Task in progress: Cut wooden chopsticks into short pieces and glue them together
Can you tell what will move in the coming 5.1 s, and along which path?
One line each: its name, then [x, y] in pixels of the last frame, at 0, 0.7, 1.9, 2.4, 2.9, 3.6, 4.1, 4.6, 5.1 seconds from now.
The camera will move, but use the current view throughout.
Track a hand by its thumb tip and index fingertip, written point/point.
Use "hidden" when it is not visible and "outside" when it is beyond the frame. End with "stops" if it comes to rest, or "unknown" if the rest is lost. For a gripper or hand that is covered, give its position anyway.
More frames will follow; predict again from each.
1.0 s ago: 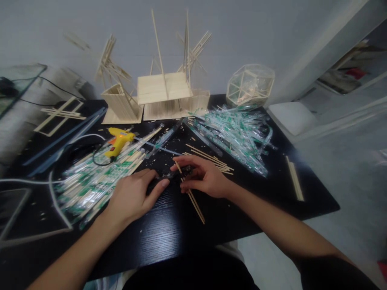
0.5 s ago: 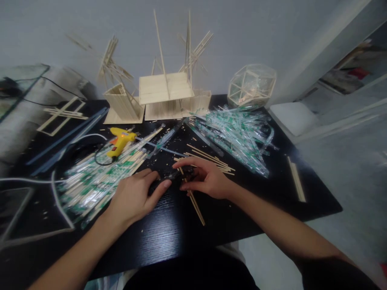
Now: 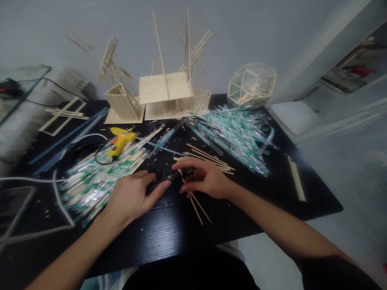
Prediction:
black cutting shears: [167, 179] [153, 161] [159, 164] [156, 163] [157, 165] [160, 164] [159, 165] [160, 166] [162, 166]
wooden chopstick: [195, 197] [191, 198] [185, 204] [183, 202] [176, 206] [173, 213] [173, 212] [177, 210] [173, 209]
left hand: [166, 182]/[153, 190] [168, 173]/[163, 180] [177, 182]/[172, 181] [173, 176]/[169, 179] [176, 178]/[171, 181] [176, 179]/[171, 183] [174, 179]/[169, 183] [176, 178]/[167, 188] [179, 180]/[173, 182]
right hand: [182, 194]/[174, 170] [180, 186]/[175, 160] [175, 190]/[169, 169] [176, 182]/[180, 171] [173, 185]/[179, 186] [172, 191]/[179, 181] [174, 191]/[167, 177] [173, 183]/[167, 175] [174, 189]/[172, 174]

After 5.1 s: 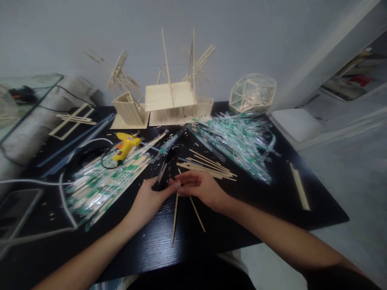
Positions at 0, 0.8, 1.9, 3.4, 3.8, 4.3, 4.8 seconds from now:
wooden chopstick: [175, 214] [168, 207] [167, 211] [187, 193] [186, 194] [171, 179] [162, 156]
left hand: [182, 185]/[176, 187] [182, 186]/[177, 188] [183, 188]/[178, 190] [156, 182]/[157, 167] [163, 179]/[160, 160] [164, 178]/[161, 165] [160, 179]/[159, 167]
right hand: [177, 194]/[175, 179] [182, 183]/[183, 176] [179, 182]/[184, 174] [199, 159]/[200, 154] [194, 162]/[193, 159] [193, 164]/[189, 164] [191, 168]/[191, 168]

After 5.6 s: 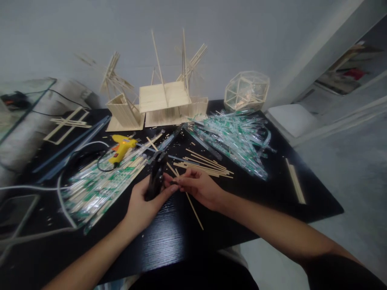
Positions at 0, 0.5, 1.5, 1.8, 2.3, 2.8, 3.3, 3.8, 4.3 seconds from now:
black cutting shears: [156, 176] [152, 169] [158, 170] [159, 172] [155, 168] [153, 166] [153, 166] [149, 165] [152, 170]
wooden chopstick: [163, 159] [163, 165] [171, 171] [172, 172] [170, 173] [168, 171] [168, 171] [168, 170] [174, 151]
left hand: [175, 186]/[169, 183] [170, 177]/[166, 180] [175, 184]/[171, 188] [177, 184]/[172, 188] [174, 183]/[169, 181] [174, 184]/[167, 178] [174, 184]/[167, 180] [170, 177]/[164, 180] [149, 179]/[154, 163]
right hand: [178, 181]/[186, 180] [175, 186]/[173, 188] [171, 192]/[170, 195] [172, 193]/[170, 200] [170, 197]/[169, 202] [172, 192]/[168, 198] [171, 191]/[167, 197] [171, 192]/[170, 197] [180, 179]/[178, 184]

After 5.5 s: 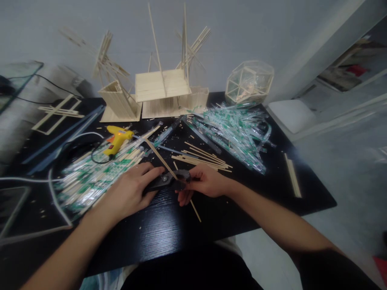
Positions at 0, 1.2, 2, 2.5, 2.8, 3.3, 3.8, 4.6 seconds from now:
black cutting shears: [164, 179] [158, 175] [159, 176] [157, 173] [156, 172] [164, 185] [156, 174] [157, 161]
wooden chopstick: [162, 160] [166, 150] [168, 152] [164, 152] [164, 151] [177, 164] [185, 153] [171, 186]
left hand: [154, 184]/[164, 172] [161, 180]/[153, 181] [162, 178]/[152, 187] [161, 174]/[150, 183] [161, 173]/[149, 183] [168, 187]/[154, 193] [161, 176]/[140, 187] [170, 175]/[164, 182]
right hand: [179, 188]/[180, 194] [179, 180]/[176, 187] [178, 182]/[174, 189] [173, 186]/[179, 190] [183, 175]/[193, 177] [179, 175]/[177, 176] [182, 164]/[183, 166] [176, 208]/[170, 198]

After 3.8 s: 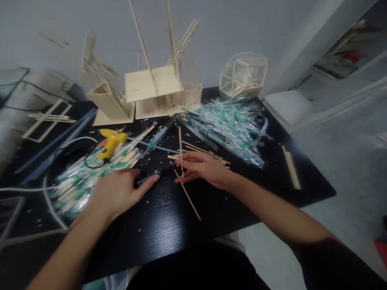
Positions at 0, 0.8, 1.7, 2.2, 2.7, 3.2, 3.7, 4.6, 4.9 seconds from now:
black cutting shears: [152, 175] [152, 162] [155, 163] [157, 175] [158, 176] [153, 168] [148, 163] [144, 164] [146, 161]
wooden chopstick: [181, 152] [168, 187] [169, 185] [174, 165] [172, 162] [165, 171] [163, 172] [164, 165] [172, 146]
left hand: [157, 177]/[137, 189] [166, 176]/[161, 183] [170, 176]/[163, 182] [173, 189]/[162, 176] [175, 189]/[165, 176] [172, 180]/[163, 179] [170, 177]/[162, 176] [161, 171]/[155, 171] [149, 167]/[141, 158]
right hand: [177, 163]/[179, 166] [173, 209]/[167, 198] [168, 198]/[169, 187] [172, 179]/[174, 166] [171, 181]/[175, 162] [169, 189]/[173, 170] [165, 192]/[176, 177] [168, 183]/[171, 186] [181, 164]/[180, 166]

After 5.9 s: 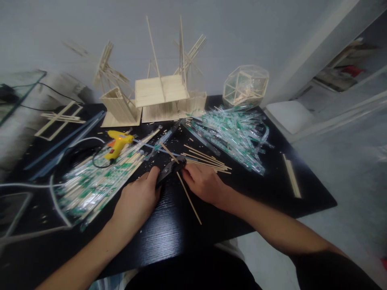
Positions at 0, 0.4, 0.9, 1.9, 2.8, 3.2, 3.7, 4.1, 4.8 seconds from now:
black cutting shears: [166, 172] [158, 170] [160, 174] [163, 186] [164, 185] [164, 183] [161, 180] [164, 183] [146, 161]
wooden chopstick: [170, 153] [163, 146] [173, 156] [181, 172] [182, 170] [182, 166] [183, 166] [186, 168] [188, 161]
left hand: [156, 181]/[157, 178] [153, 176]/[150, 174] [164, 177]/[152, 182] [172, 185]/[159, 193] [173, 183]/[157, 191] [170, 181]/[159, 186] [165, 178]/[150, 186] [168, 180]/[153, 189] [154, 163]/[148, 177]
right hand: [183, 170]/[183, 176] [183, 168]/[181, 170] [185, 169]/[186, 169] [178, 171]/[179, 178] [175, 178]/[180, 177] [175, 180]/[178, 173] [176, 178]/[180, 173] [180, 166]/[180, 175] [182, 159]/[182, 168]

